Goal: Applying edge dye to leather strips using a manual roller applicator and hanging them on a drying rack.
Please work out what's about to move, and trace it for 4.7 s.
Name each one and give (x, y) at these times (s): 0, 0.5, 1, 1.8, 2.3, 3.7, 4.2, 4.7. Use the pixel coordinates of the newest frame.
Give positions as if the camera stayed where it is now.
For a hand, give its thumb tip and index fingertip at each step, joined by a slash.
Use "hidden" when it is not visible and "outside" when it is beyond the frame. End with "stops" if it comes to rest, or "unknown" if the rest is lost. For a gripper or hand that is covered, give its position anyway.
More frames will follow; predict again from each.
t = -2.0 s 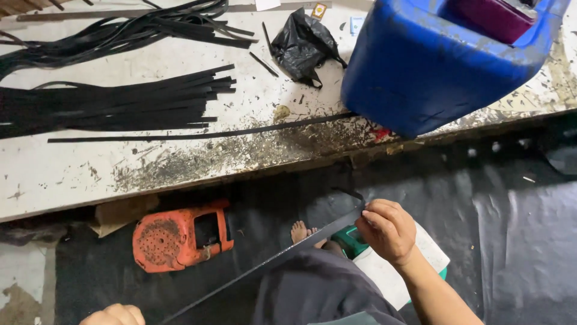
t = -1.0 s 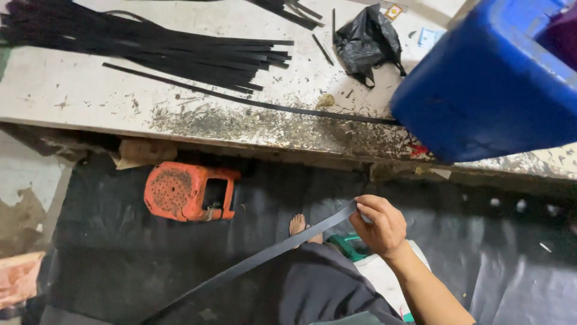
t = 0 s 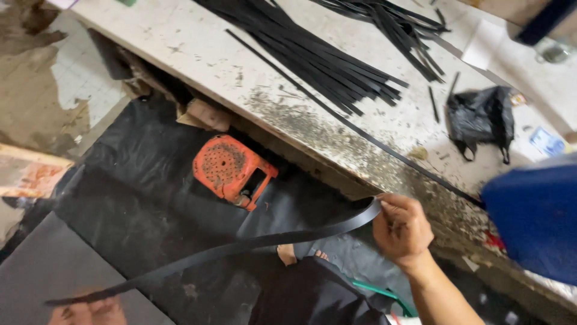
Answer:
long black leather strip: (311, 235) (268, 178) (179, 84) outside outside hidden hidden outside
left hand: (84, 289)/(100, 304) (96, 279)/(99, 303) (108, 243)/(123, 253) (48, 125)/(66, 130) outside/(20, 26) outside unknown
right hand: (380, 206)/(386, 214) (302, 113)/(316, 127) (137, 2)/outside outside outside outside outside outside

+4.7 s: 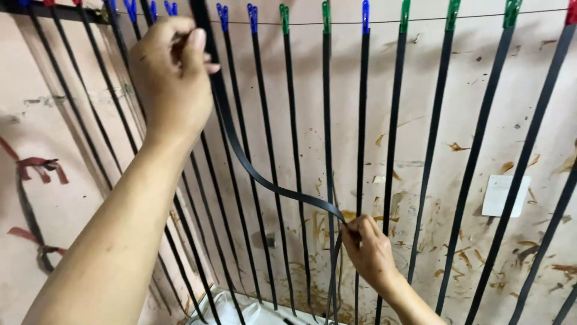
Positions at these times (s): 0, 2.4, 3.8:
long black leather strip: (284, 192) (333, 161) (344, 148)
left hand: (197, 30)/(204, 36) outside (329, 49)/(323, 38)
right hand: (344, 229)/(350, 232) outside outside

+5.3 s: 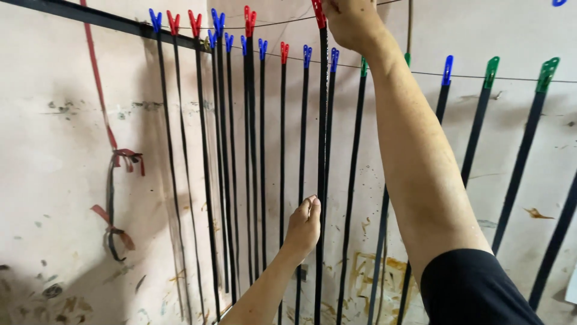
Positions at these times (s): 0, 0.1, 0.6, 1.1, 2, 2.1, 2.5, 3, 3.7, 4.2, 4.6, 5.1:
long black leather strip: (322, 185) (314, 185) (294, 184) (286, 181) hidden hidden hidden hidden hidden hidden hidden hidden
left hand: (316, 200)/(315, 196) (308, 202)/(308, 196) (286, 218)/(290, 199) (282, 220)/(283, 201) outside outside outside outside outside unknown
right hand: outside/(336, 10) (326, 8)/(330, 19) (306, 14)/(301, 24) (302, 21)/(310, 34) outside outside outside outside outside unknown

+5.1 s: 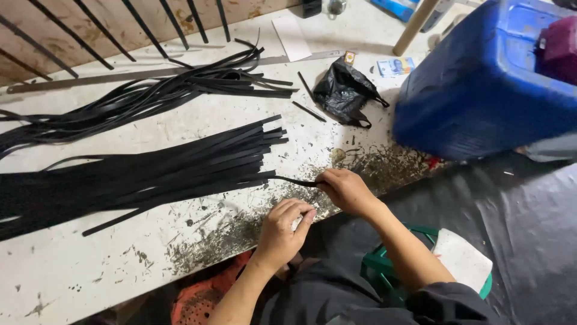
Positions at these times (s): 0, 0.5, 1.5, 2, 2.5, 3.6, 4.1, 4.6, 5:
long black leather strip: (293, 181) (369, 150) (488, 81) (511, 57) (569, 48) (542, 79) (540, 82) (522, 86) (532, 82)
left hand: (314, 211)/(313, 212) (360, 157)/(358, 148) (473, 83)/(477, 76) (492, 62)/(507, 49) (563, 48)/outside outside outside/(570, 64) (561, 27)/(546, 34) outside/(534, 10)
right hand: (319, 185)/(319, 183) (379, 153)/(378, 147) (490, 95)/(495, 87) (551, 82)/(556, 77) (573, 73)/(574, 67) outside (571, 56)/(569, 67) (553, 54)/(532, 54) (535, 53)/(507, 59)

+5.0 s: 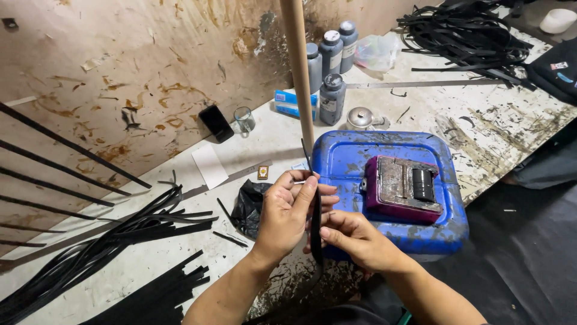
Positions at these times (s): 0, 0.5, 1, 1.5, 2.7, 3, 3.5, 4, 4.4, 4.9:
long black leather strip: (316, 275) (344, 276) (319, 271) (357, 277) (382, 225) (404, 223) (412, 217) (404, 198) (400, 190) (389, 181)
left hand: (315, 180)/(316, 182) (299, 175)/(304, 174) (266, 184)/(269, 193) (344, 225)/(348, 220) (370, 222)/(372, 218) (340, 213)/(343, 200) (362, 220)/(366, 198) (386, 211)/(393, 188) (392, 198)/(397, 183) (387, 186)/(395, 175)
right hand: (322, 233)/(307, 234) (319, 223)/(319, 228) (359, 235)/(357, 229) (368, 240)/(373, 232) (381, 234)/(389, 228) (429, 242)/(439, 236) (437, 232)/(443, 227) (409, 202)/(420, 199) (411, 195)/(416, 189) (427, 188)/(420, 179)

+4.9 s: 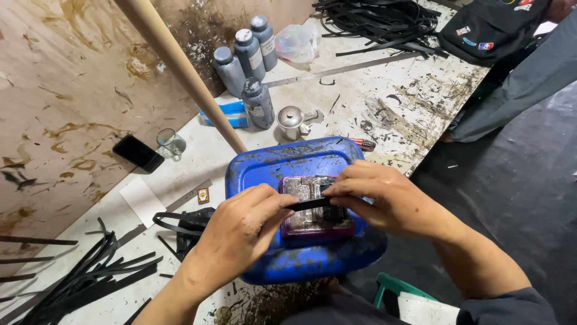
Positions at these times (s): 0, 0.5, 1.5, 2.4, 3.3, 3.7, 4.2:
long black leather strip: (293, 207) (289, 203) (289, 201) (234, 195) (234, 196) (236, 193) (237, 198)
left hand: (290, 213)/(297, 199) (280, 207)/(289, 194) (275, 204)/(283, 196) (308, 201)/(310, 201) (319, 200)/(320, 201) stops
right hand: (333, 204)/(325, 196) (337, 199)/(327, 192) (329, 197)/(324, 193) (358, 197)/(353, 193) (353, 196)/(346, 192) (362, 199)/(354, 193) (373, 198)/(368, 190)

